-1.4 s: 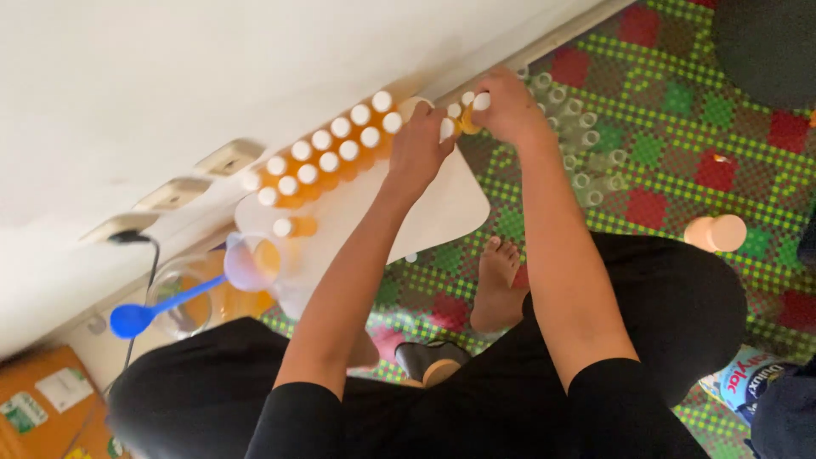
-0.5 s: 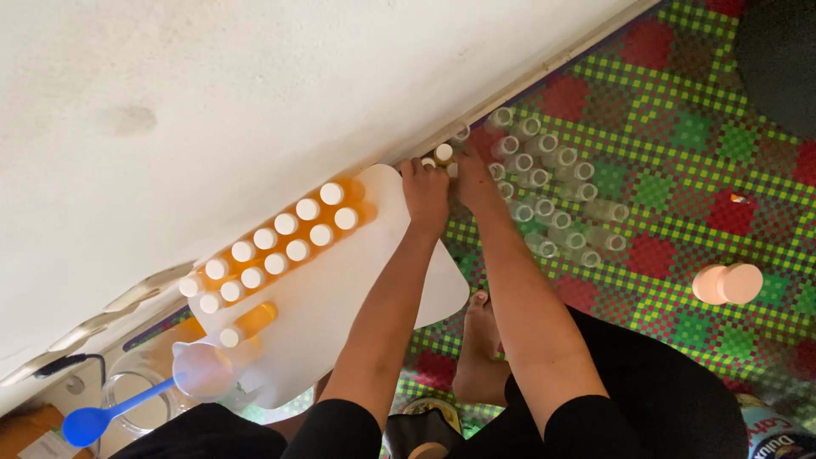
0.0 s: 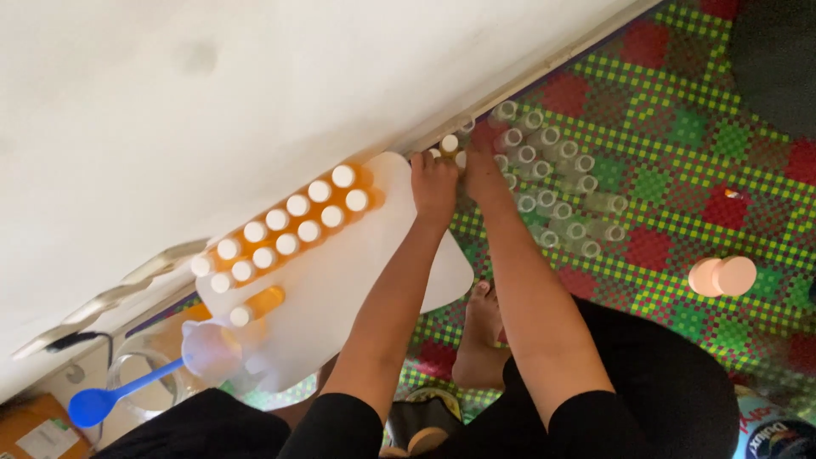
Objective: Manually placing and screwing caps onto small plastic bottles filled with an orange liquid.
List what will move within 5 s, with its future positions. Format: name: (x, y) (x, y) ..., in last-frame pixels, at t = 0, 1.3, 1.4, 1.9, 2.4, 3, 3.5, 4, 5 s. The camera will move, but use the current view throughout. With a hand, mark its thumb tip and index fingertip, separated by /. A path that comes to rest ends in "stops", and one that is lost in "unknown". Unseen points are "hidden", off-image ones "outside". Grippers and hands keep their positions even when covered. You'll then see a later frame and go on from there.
white-capped bottle of orange liquid: (256, 306) (272, 336) (275, 339) (388, 266) (471, 198) hidden hidden hidden hidden
white-capped bottle of orange liquid: (365, 200) (365, 200) (365, 200) (365, 200) (365, 200) (365, 200) (362, 204) (393, 213) (470, 180)
white-capped bottle of orange liquid: (340, 215) (340, 215) (340, 215) (340, 215) (340, 215) (340, 215) (342, 210) (346, 209) (454, 190)
left hand: (438, 167)/(445, 174) (280, 355)/(243, 305) (293, 348)/(261, 304) (397, 306)/(377, 255) (465, 222)/(468, 198) (465, 221)/(467, 201) (341, 222)/(345, 207) (350, 229)/(351, 218) (461, 201)/(463, 206)
right hand: (461, 162)/(464, 144) (275, 340)/(272, 317) (266, 354)/(269, 333) (384, 264)/(388, 243) (461, 201)/(472, 193) (476, 161)/(482, 162) (369, 225)/(355, 192) (397, 216)/(394, 197) (462, 179)/(471, 168)

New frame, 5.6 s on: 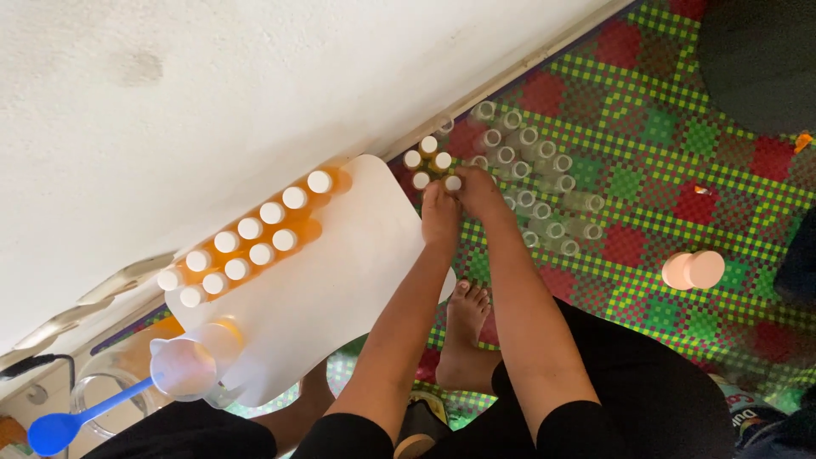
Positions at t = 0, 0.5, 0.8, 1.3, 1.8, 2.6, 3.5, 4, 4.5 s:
white-capped bottle of orange liquid: (294, 237) (294, 237) (294, 237) (310, 268) (310, 334) (400, 277) (463, 199) (464, 206) (466, 214)
left hand: (445, 206)/(444, 210) (444, 221)/(436, 214) (325, 271)/(322, 263) (306, 330)/(298, 307) (330, 341)/(318, 316) (411, 319)/(390, 265) (454, 235)/(452, 222) (408, 238)/(405, 227) (267, 300)/(260, 292)
right hand: (451, 189)/(452, 174) (443, 173)/(449, 165) (331, 233)/(325, 219) (330, 295)/(319, 285) (305, 348)/(304, 327) (392, 282)/(404, 257) (456, 198)/(464, 188) (431, 187)/(440, 165) (280, 290)/(261, 263)

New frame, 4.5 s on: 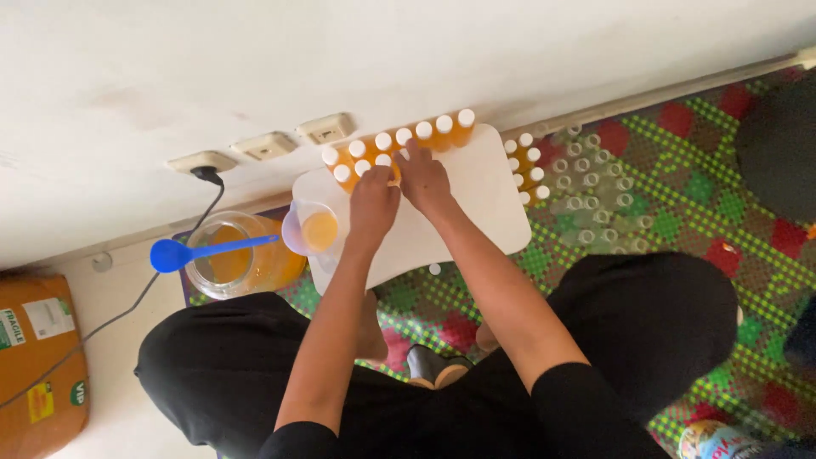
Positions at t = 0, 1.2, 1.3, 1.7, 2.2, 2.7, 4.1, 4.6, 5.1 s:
white-capped bottle of orange liquid: (403, 161) (434, 225) (436, 223) (453, 212) (544, 197) (523, 217) (532, 212) stops
white-capped bottle of orange liquid: (385, 164) (385, 164) (385, 164) (385, 164) (385, 164) (385, 164) (386, 167) (401, 178) (441, 178)
left hand: (390, 190)/(390, 180) (443, 236)/(439, 211) (448, 235)/(443, 209) (466, 227)/(459, 201) (538, 220)/(549, 186) (529, 230)/(528, 218) (387, 185)/(384, 160) (408, 198)/(401, 166) (452, 194)/(443, 161)
right hand: (406, 183)/(399, 158) (434, 229)/(435, 218) (438, 228)/(437, 213) (454, 217)/(455, 205) (538, 203)/(546, 195) (525, 208)/(525, 210) (382, 181)/(388, 157) (404, 181)/(399, 164) (435, 180)/(443, 160)

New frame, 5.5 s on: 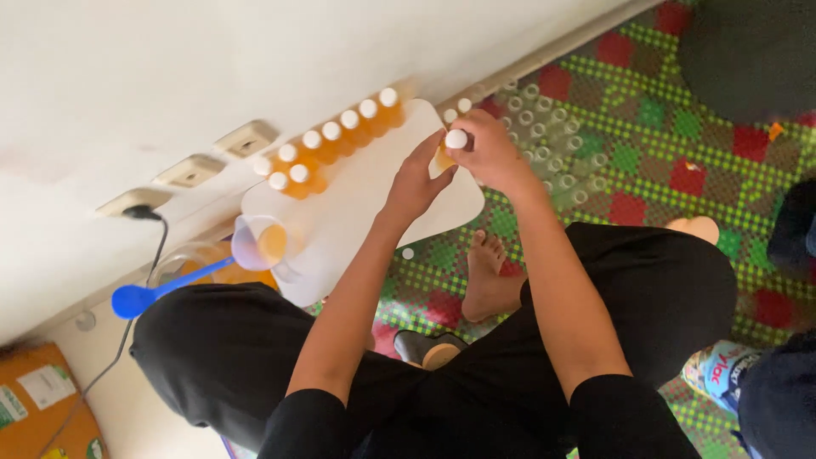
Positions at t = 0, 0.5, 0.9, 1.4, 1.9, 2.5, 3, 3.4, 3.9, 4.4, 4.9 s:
white-capped bottle of orange liquid: (450, 147) (500, 162) (487, 181) (491, 175) (497, 168) stops
white-capped bottle of orange liquid: (307, 179) (307, 179) (307, 179) (307, 179) (310, 179) (339, 202) (383, 180) (511, 144) (500, 195) (502, 185) (505, 184)
left hand: (456, 168)/(445, 132) (487, 176)/(488, 159) (484, 182)/(486, 172) (445, 163)/(446, 148) (309, 197)/(303, 182) (349, 222)/(320, 191) (402, 190)/(382, 162) (503, 182)/(508, 139) (494, 205)/(500, 190) (490, 201)/(502, 182) (374, 166)/(367, 145)
right hand: (446, 151)/(449, 133) (496, 166)/(501, 157) (481, 188)/(489, 174) (478, 150)/(487, 136) (316, 190)/(299, 165) (339, 207)/(332, 193) (382, 184)/(379, 167) (503, 155)/(509, 138) (505, 180)/(506, 184) (512, 161)/(516, 175) (412, 142)/(411, 133)

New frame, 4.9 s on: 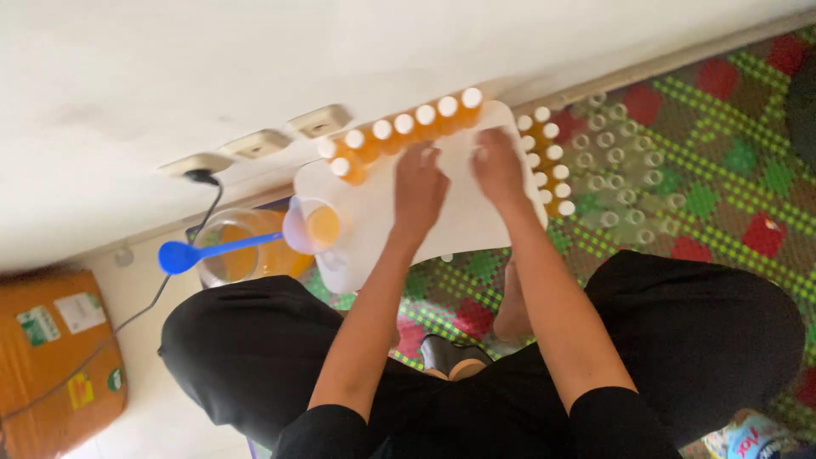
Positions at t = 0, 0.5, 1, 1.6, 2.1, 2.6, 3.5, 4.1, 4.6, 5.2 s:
white-capped bottle of orange liquid: (348, 171) (337, 177) (412, 168) (573, 198) (545, 216) stops
white-capped bottle of orange liquid: (471, 107) (471, 107) (471, 107) (471, 107) (471, 107) (471, 107) (468, 124) (581, 216) (549, 236) (546, 238)
left hand: (437, 171)/(436, 149) (337, 189)/(333, 164) (408, 170)/(411, 154) (555, 200)/(572, 191) (539, 214)/(546, 204) (526, 202)/(539, 189) (470, 154)/(471, 134) (564, 219)/(578, 219) (537, 245)/(538, 245) (534, 256)/(539, 247)
right hand: (479, 152)/(480, 141) (362, 191)/(336, 168) (403, 177)/(406, 153) (560, 201)/(572, 188) (531, 219)/(540, 206) (537, 213)/(539, 200) (474, 143)/(476, 122) (565, 211)/(581, 211) (551, 226)/(554, 229) (538, 245)/(544, 236)

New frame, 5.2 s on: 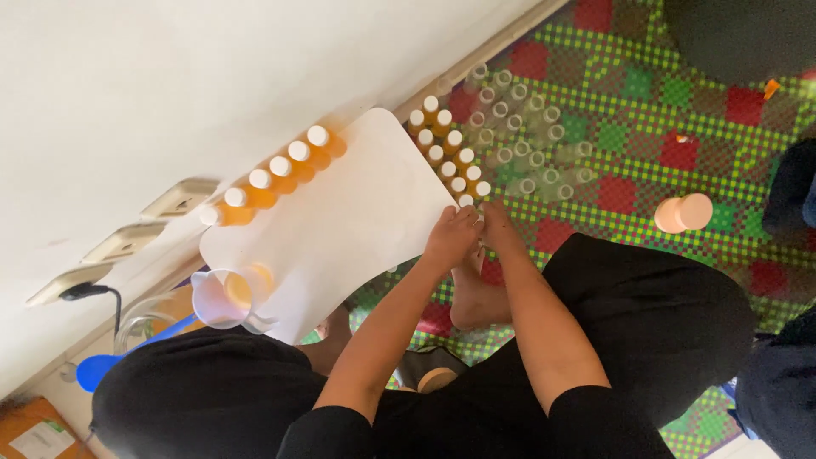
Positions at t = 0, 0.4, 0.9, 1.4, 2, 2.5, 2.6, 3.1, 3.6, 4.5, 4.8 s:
white-capped bottle of orange liquid: (326, 140) (326, 140) (328, 141) (343, 172) (362, 272) (355, 282) (367, 274) (498, 212) (490, 213) (489, 221) (489, 221)
left hand: (471, 241)/(473, 231) (431, 202)/(432, 182) (333, 171)/(330, 160) (347, 213)/(341, 194) (381, 280)/(368, 245) (381, 286)/(361, 250) (393, 275)/(376, 243) (504, 241)/(505, 199) (483, 224)/(490, 216) (357, 176)/(358, 158) (296, 194)/(298, 180)
right hand: (475, 226)/(478, 216) (473, 191)/(480, 176) (346, 168)/(320, 137) (369, 202)/(356, 193) (366, 282)/(355, 261) (351, 282)/(353, 255) (364, 274)/(367, 248) (487, 210)/(493, 200) (490, 198)/(491, 202) (377, 171)/(381, 151) (317, 182)/(304, 158)

